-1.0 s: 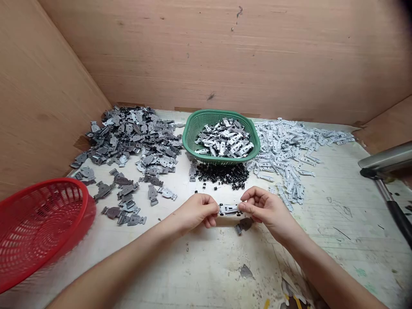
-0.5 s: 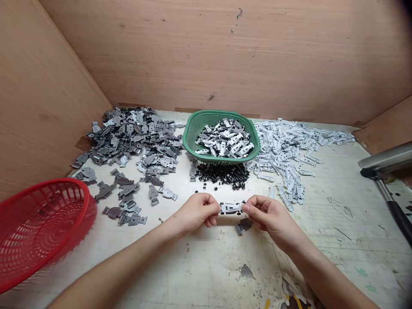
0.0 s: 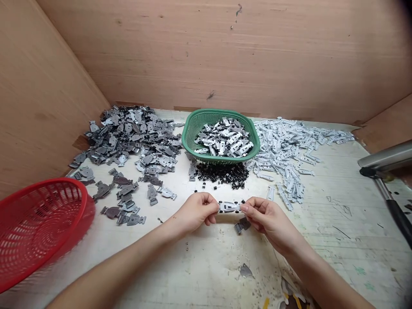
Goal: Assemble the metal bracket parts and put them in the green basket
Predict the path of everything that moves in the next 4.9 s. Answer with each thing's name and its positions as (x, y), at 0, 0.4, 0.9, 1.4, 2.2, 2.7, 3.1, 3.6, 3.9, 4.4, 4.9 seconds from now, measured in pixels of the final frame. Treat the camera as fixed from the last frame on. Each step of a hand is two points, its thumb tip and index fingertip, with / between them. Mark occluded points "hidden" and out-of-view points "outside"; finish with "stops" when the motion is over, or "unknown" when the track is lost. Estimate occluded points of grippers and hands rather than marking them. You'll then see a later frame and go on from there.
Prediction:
grey metal base plate: (167, 193) (167, 193) (167, 193) (170, 196) (212, 209) (227, 209) (224, 208) (230, 215) (230, 212) stops
left hand: (221, 207)/(217, 211) (221, 208)/(217, 212) (223, 213)/(219, 216) (171, 192)/(171, 188) (217, 223)/(214, 210) (212, 211)/(217, 213) (221, 218)/(217, 209) (232, 219)/(223, 214) (230, 210)/(226, 218) (224, 209)/(221, 215) (224, 211)/(221, 217)
right hand: (242, 205)/(248, 215) (240, 209)/(240, 215) (241, 215)/(246, 221) (251, 135)/(250, 147) (243, 205)/(238, 207) (247, 205)/(245, 208) (249, 207)/(245, 208) (238, 214)/(234, 217) (235, 215)/(231, 218) (251, 202)/(252, 202) (252, 202)/(250, 203)

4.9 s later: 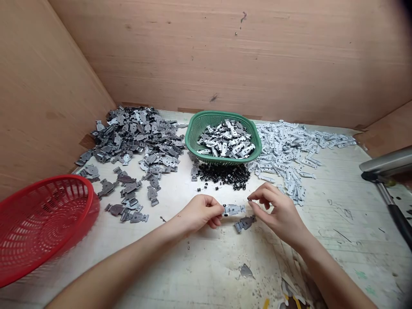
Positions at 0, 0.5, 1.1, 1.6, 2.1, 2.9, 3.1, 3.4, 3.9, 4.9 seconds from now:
white metal top strip: (272, 196) (272, 196) (272, 196) (260, 194) (253, 204) (238, 207) (237, 209) (239, 208) (236, 208) (241, 211)
left hand: (225, 211)/(222, 217) (226, 210)/(223, 216) (227, 209)/(222, 215) (226, 209)/(222, 215) (226, 209)/(221, 215) (227, 211)/(222, 215) (226, 210)/(221, 215) (229, 208)/(224, 214) (230, 208)/(223, 213) (233, 209)/(234, 212)
right hand: (254, 203)/(251, 203) (249, 211)/(247, 217) (284, 192)/(275, 188) (268, 194)/(264, 195) (262, 203)/(255, 202) (245, 207)/(246, 206) (244, 208)/(246, 208) (248, 207)/(249, 207) (246, 206)/(248, 214) (241, 216)/(235, 219)

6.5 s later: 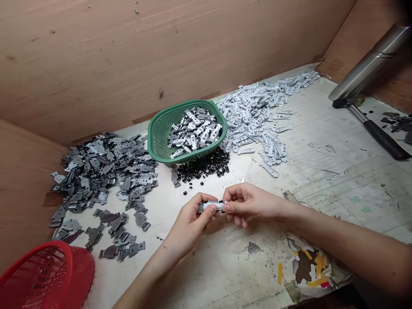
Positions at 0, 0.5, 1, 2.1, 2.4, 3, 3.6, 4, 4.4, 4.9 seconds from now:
grey metal base plate: (212, 208) (216, 213) (216, 216) hidden hidden hidden hidden hidden hidden hidden
white metal top strip: (214, 205) (218, 211) (218, 213) hidden hidden hidden hidden hidden hidden hidden
grey metal base plate: hidden hidden hidden hidden hidden (191, 214) (196, 208) (221, 207) (220, 207) (229, 218)
left hand: (216, 204)/(216, 202) (220, 209)/(220, 214) (221, 211)/(221, 217) (146, 192)/(146, 190) (153, 193)/(153, 195) (191, 225)/(191, 207) (192, 230)/(195, 226) (214, 208)/(211, 207) (217, 206)/(216, 211) (221, 221)/(219, 226)
right hand: (222, 208)/(227, 209) (219, 205)/(225, 211) (221, 211)/(227, 214) (199, 139)/(205, 140) (233, 177)/(234, 181) (205, 186)/(203, 193) (234, 182)/(231, 186) (232, 200)/(227, 202) (225, 207)/(220, 211) (213, 186)/(210, 188)

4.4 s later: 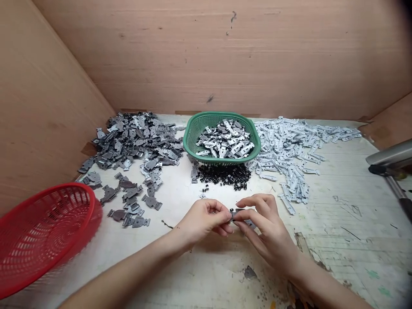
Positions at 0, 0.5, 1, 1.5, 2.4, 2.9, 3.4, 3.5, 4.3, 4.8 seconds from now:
grey metal base plate: (237, 216) (243, 230) (243, 239) (239, 223) (237, 218) (238, 219) (234, 212) (234, 212) (236, 216) (235, 217)
white metal top strip: (287, 205) (287, 205) (287, 205) (286, 204) (283, 201) (282, 199) (272, 204) (273, 207) (238, 215) (237, 215)
left hand: (235, 214)/(230, 218) (234, 229)/(230, 233) (230, 237)/(228, 238) (227, 221)/(225, 226) (227, 215)/(223, 223) (228, 218)/(223, 226) (225, 213)/(222, 220) (224, 213)/(222, 220) (227, 215)/(224, 220) (227, 216)/(225, 221)
right hand: (242, 218)/(237, 220) (234, 195)/(230, 195) (213, 191)/(212, 194) (256, 208)/(256, 212) (282, 200)/(280, 203) (284, 202)/(290, 207) (275, 206)/(273, 204) (281, 207)/(278, 208) (247, 213)/(259, 223) (246, 213)/(257, 224)

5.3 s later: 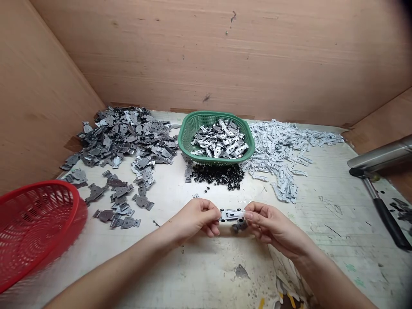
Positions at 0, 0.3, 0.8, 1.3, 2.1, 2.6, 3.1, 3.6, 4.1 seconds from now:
grey metal base plate: (232, 215) (231, 217) (231, 221) (228, 186) hidden hidden hidden hidden hidden
white metal top strip: (234, 214) (232, 216) (232, 219) (230, 185) hidden hidden hidden hidden hidden
grey metal base plate: (239, 227) (239, 227) (239, 227) (239, 227) (231, 231) (227, 222) (229, 217) stops
left hand: (224, 215)/(219, 220) (224, 215)/(219, 221) (228, 219)/(222, 218) (219, 196)/(222, 198) (226, 236)/(223, 226) (222, 220)/(222, 215) (228, 217)/(223, 214) (228, 215)/(219, 210) (225, 213)/(218, 208)
right hand: (244, 215)/(248, 219) (240, 216)/(242, 224) (240, 220)/(246, 228) (240, 190)/(241, 196) (217, 197)/(214, 195) (234, 196)/(231, 196) (241, 218)/(238, 220) (235, 222)/(228, 223) (242, 190)/(240, 191)

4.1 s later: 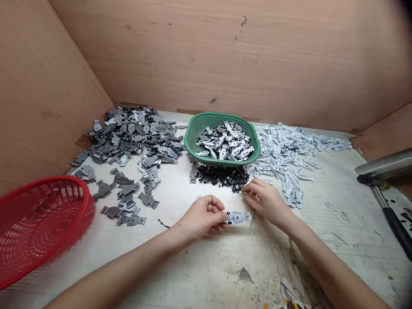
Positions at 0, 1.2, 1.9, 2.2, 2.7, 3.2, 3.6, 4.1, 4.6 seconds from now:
white metal top strip: hidden hidden (263, 179) (256, 187) (245, 213) (244, 216) (244, 216) (240, 217) (239, 216)
right hand: (248, 192)/(245, 193) (252, 222)/(249, 226) (265, 180)/(264, 181) (264, 190)/(263, 192) (259, 211)/(261, 220) (257, 212)/(260, 221) (257, 212)/(261, 222) (249, 211)/(258, 224) (249, 213)/(257, 224)

